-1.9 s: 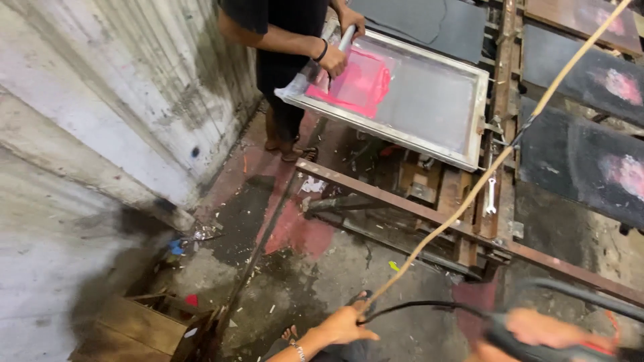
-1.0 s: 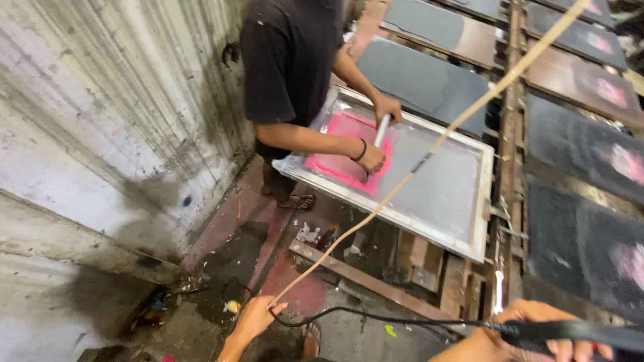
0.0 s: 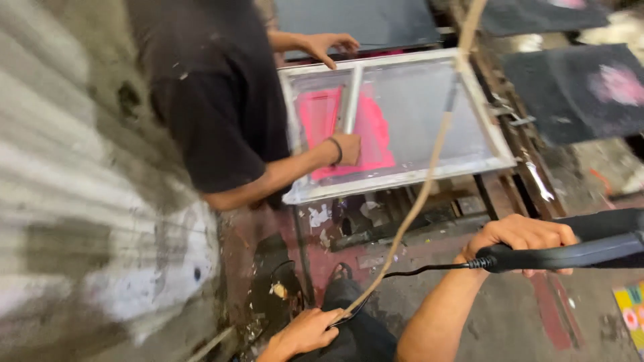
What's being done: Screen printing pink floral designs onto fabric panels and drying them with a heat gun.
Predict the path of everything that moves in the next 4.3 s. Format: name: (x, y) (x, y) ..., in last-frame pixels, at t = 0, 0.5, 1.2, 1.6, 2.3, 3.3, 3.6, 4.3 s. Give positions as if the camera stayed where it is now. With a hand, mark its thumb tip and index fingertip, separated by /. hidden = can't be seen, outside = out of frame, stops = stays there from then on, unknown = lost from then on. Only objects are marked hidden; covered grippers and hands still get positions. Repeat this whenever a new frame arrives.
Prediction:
black heat gun: (599, 241) outside (489, 176) (370, 117) (364, 100) (361, 80) (355, 81) (363, 66)
beige extension cord: (435, 161) (417, 168) (294, 124) (313, 98) (332, 59) (320, 66) (318, 71) (317, 71)
left hand: (334, 326)/(344, 317) (323, 320)/(328, 311) (241, 216)/(245, 212) (239, 158)/(237, 158) (253, 99)/(254, 97) (248, 94)/(253, 94) (244, 97)/(250, 98) (243, 97)/(250, 102)
right hand: (568, 272)/(568, 264) (591, 319)/(582, 311) (463, 212)/(466, 197) (368, 146)/(363, 152) (347, 119)/(346, 123) (329, 95)/(367, 98) (331, 96)/(369, 100) (350, 73)/(373, 79)

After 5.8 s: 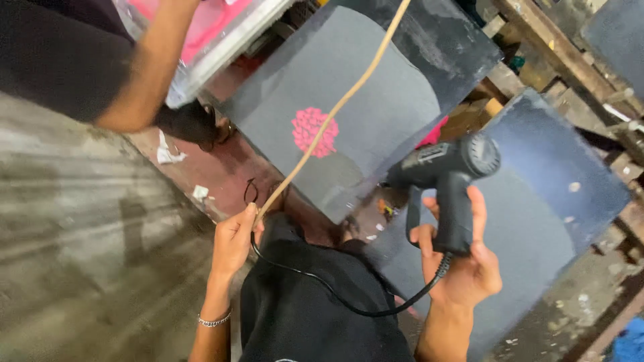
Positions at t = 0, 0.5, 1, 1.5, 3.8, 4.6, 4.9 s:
black heat gun: (448, 169) (349, 90) (365, 77) (350, 98) (359, 83) (338, 101) (322, 22)
beige extension cord: (332, 114) (279, 94) (251, 195) (233, 256) hidden (169, 21) outside
left hand: (253, 205)/(260, 239) (182, 233)/(189, 214) unknown
right hand: (475, 246)/(469, 189) (351, 168)/(363, 123) (383, 159)/(388, 112) (365, 180)/(373, 134) (363, 164)/(378, 126) (346, 181)/(355, 135) (307, 131)/(313, 84)

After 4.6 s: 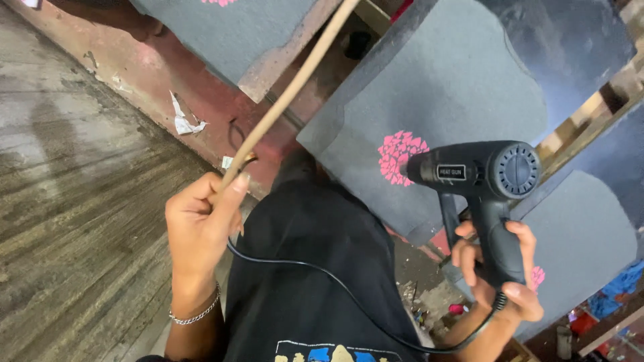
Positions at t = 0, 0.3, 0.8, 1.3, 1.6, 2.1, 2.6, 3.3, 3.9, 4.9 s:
black heat gun: (480, 173) (483, 83) outside outside outside outside outside outside (288, 130) (368, 120)
beige extension cord: (289, 96) (155, 33) outside outside outside outside outside outside (277, 167) (389, 206)
left hand: (240, 180)/(226, 221) (136, 129)/(146, 172) (3, 5)/(10, 46) outside outside outside outside outside (137, 201)/(134, 216) (182, 221)/(185, 236)
right hand: (505, 288)/(509, 227) (449, 216)/(480, 185) (225, 76)/(240, 40) (172, 49)/(179, 21) (145, 10)/outside (199, 54)/(214, 32) outside outside (296, 225)/(314, 212) (368, 212)/(391, 197)

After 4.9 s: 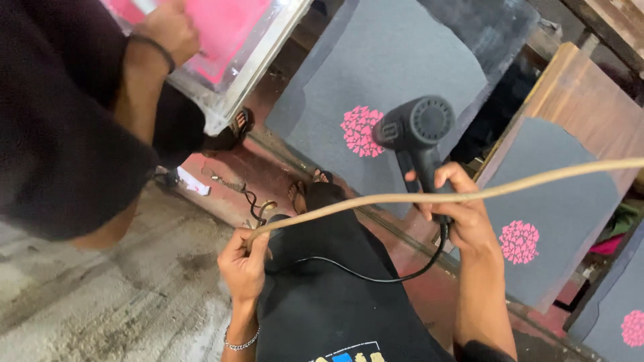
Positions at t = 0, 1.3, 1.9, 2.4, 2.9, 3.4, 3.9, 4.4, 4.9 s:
black heat gun: (413, 129) (627, 130) outside outside outside outside outside outside outside
beige extension cord: (438, 198) outside (588, 124) outside (627, 94) (387, 92) (308, 52) outside outside
left hand: (262, 234)/(263, 249) (379, 214)/(377, 238) (287, 53)/(282, 51) (322, 30)/(361, 15) (416, 133)/(407, 148) (336, 83)/(314, 94) (240, 48)/(220, 59) (175, 22)/(152, 32) (170, 25)/(148, 31)
right hand: (423, 203)/(441, 186) (631, 233)/outside outside outside outside outside outside outside outside

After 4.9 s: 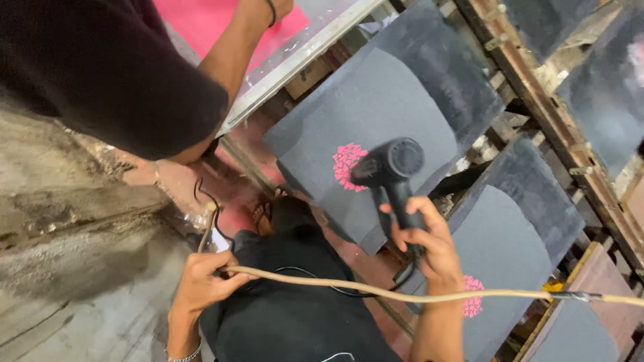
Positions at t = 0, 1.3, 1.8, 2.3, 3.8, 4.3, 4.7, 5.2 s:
black heat gun: (389, 168) (407, 159) (411, 154) (440, 102) outside outside (266, 2) outside
beige extension cord: (418, 299) hidden hidden (297, 199) (269, 104) (281, 87) (289, 100) (288, 80)
right hand: (401, 236)/(410, 215) (407, 230)/(412, 177) (422, 209)/(427, 168) (435, 151)/(439, 124) outside (245, 9)/outside (265, 35)/(296, 29) (254, 28)/(277, 18)

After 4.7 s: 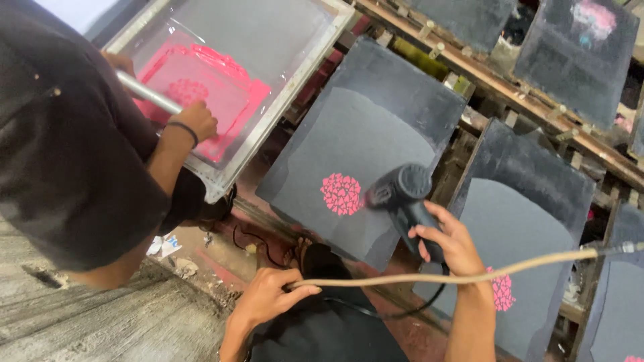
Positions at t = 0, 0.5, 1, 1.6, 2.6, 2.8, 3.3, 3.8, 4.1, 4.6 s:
black heat gun: (399, 191) (381, 186) (377, 175) (408, 183) (423, 153) (390, 137) (230, 100) (195, 70) (182, 74) (162, 64)
beige extension cord: (463, 280) (453, 261) (453, 273) (450, 270) (361, 121) (332, 85) (236, 23) (199, 26) (199, 11) (161, 12)
left hand: (316, 290)/(293, 296) (315, 285)/(289, 294) (314, 285)/(283, 292) (306, 283)/(281, 290) (235, 149)/(212, 178) (191, 123)/(188, 155) (72, 52)/(62, 78) (55, 66)/(50, 90) (54, 49)/(41, 78) (65, 17)/(55, 50)
right hand: (418, 226)/(424, 201) (406, 222)/(407, 197) (401, 215)/(403, 189) (426, 223)/(429, 197) (432, 202)/(438, 172) (405, 180)/(405, 165) (246, 124)/(250, 118) (200, 101)/(209, 82) (190, 107)/(201, 79) (124, 92)/(168, 85)

